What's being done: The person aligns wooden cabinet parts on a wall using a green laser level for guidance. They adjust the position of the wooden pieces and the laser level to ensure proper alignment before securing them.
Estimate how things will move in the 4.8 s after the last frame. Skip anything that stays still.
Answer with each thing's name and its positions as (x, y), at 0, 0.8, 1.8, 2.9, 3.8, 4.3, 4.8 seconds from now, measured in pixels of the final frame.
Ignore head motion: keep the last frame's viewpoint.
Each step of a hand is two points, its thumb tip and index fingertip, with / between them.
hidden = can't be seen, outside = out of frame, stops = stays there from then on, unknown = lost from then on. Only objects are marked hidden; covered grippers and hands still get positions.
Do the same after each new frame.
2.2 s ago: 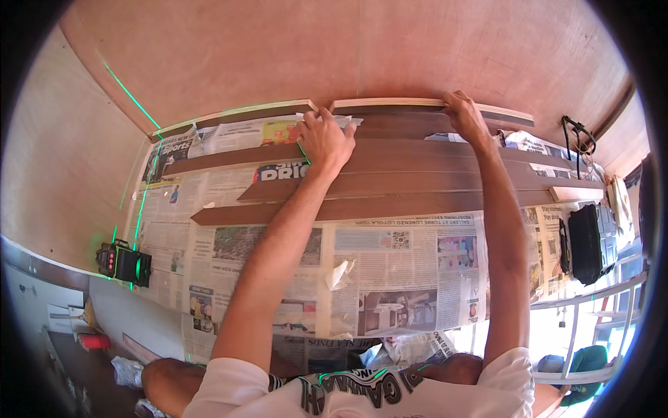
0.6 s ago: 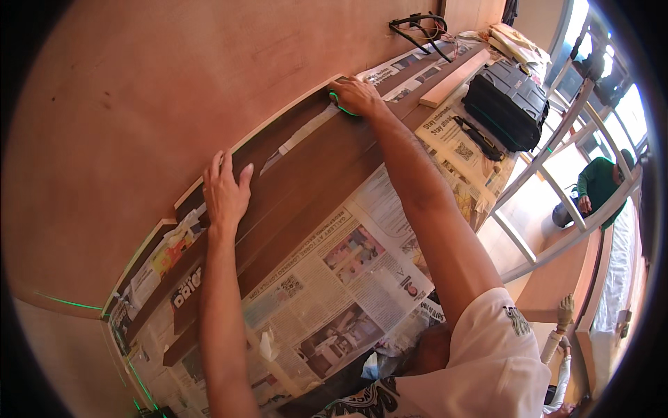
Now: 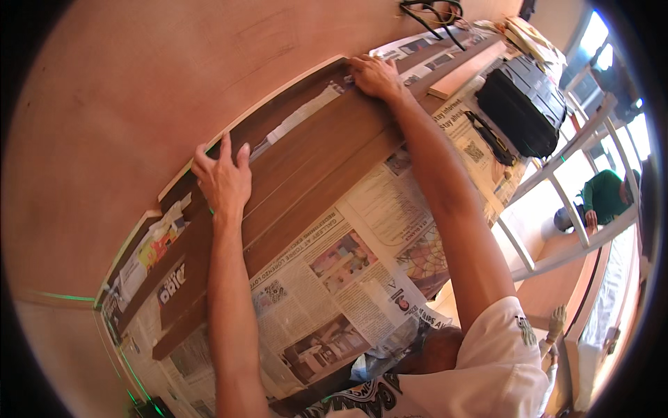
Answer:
short brown mitred trim with pale edge: (248, 124) (253, 124) (259, 113) (263, 115) (278, 105) (238, 132) (242, 131)
left hand: (244, 148)/(222, 134) (275, 135)/(238, 137) (281, 134)/(242, 138) (246, 146)/(198, 163) unknown
right hand: (352, 70)/(351, 66) (358, 77)/(353, 65) (366, 72)/(364, 66) (355, 57)/(359, 46) (355, 59)/(357, 45) (332, 73)/(332, 60) (270, 121)/(280, 123)

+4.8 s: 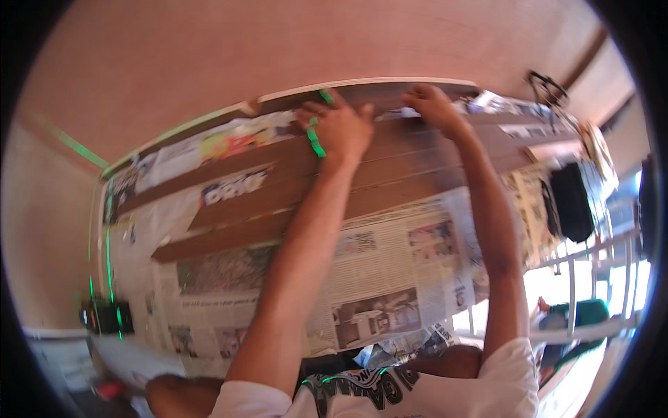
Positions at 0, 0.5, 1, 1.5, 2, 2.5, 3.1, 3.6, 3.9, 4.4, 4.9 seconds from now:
short brown mitred trim with pale edge: (371, 91) (390, 91) (372, 91) stops
small pencil: hidden (321, 84) (273, 93) (301, 84) (470, 82) (426, 137) (298, 279) hidden hidden hidden hidden
left hand: (365, 107)/(319, 87) (369, 112)/(329, 91) (377, 105)/(341, 93) (369, 117)/(334, 101) (365, 109)/(318, 91) (361, 106)/(315, 92) (260, 325)/(260, 316) outside (231, 396)/(220, 395) (240, 372)/(234, 368) (247, 369)/(239, 363)
right hand: (401, 98)/(405, 104) (324, 86)/(329, 80) (277, 95)/(279, 89) (307, 87)/(308, 87) (474, 82)/(473, 80) (443, 98)/(450, 99) (313, 282)/(304, 272) (283, 293)/(261, 280) (283, 297)/(260, 277) (283, 298)/(264, 277) (282, 300)/(265, 279)

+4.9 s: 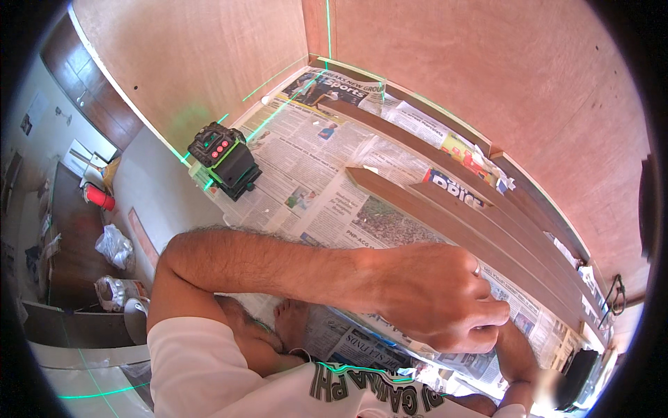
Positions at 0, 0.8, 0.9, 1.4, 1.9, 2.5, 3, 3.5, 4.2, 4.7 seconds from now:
left hand: (477, 327)/(469, 321) (438, 321)/(459, 325) (441, 318)/(464, 326) (445, 312)/(463, 318) (464, 295)/(469, 291) (463, 298)/(471, 293) (425, 293)/(462, 270) (400, 305)/(451, 257) (396, 295)/(445, 249) (395, 292)/(449, 249)
right hand: (428, 294)/(425, 269) (421, 286)/(414, 260) (421, 285)/(415, 264) (421, 284)/(421, 264) (391, 252)/(395, 236) (395, 260)/(400, 247) (413, 289)/(418, 282) (422, 297)/(427, 268) (409, 285)/(423, 250) (407, 282)/(423, 263)

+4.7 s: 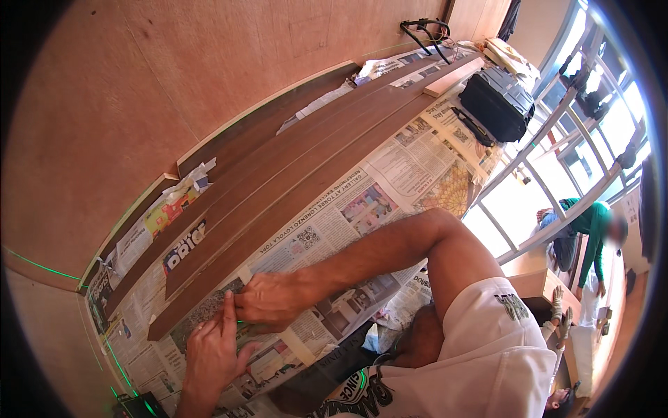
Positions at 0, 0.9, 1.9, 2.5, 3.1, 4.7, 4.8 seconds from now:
left hand: (257, 350)/(224, 292) (256, 348)/(224, 292) (260, 341)/(229, 289) (266, 335)/(234, 290) (263, 336)/(232, 291) (268, 331)/(235, 289) (269, 330)/(234, 288)

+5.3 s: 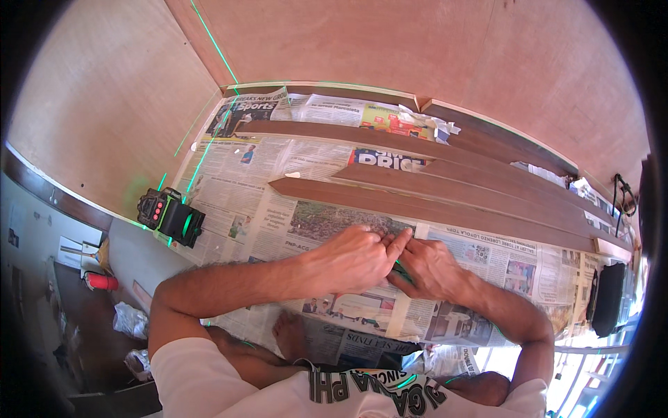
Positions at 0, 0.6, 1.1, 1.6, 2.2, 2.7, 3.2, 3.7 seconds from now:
left hand: (381, 283)/(397, 230) (376, 283)/(398, 231) (375, 283)/(401, 229) (376, 285)/(400, 231) (387, 262)/(385, 239) (376, 278)/(383, 233) (448, 357)/(582, 251) (407, 380)/(469, 345)
right hand: (389, 277)/(397, 251) (389, 276)/(391, 250) (386, 275)/(392, 246) (387, 277)/(391, 249) (391, 259)/(399, 250) (383, 264)/(391, 250) (404, 268)/(406, 252) (410, 266)/(400, 238)

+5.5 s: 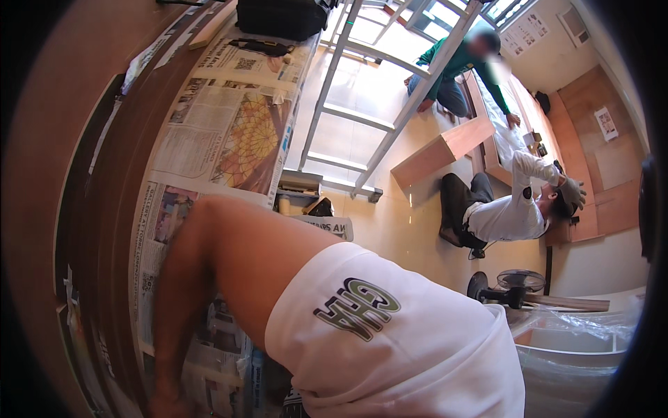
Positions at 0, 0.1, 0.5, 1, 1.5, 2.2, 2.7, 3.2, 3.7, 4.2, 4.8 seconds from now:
long brown wooden strip with pointed end: (123, 214) (123, 214) (123, 214) (123, 202) (107, 211) (109, 183) (72, 197) hidden hidden hidden hidden
right hand: outside outside outside outside outside (84, 273)/(94, 289) (34, 254)/(42, 274) unknown

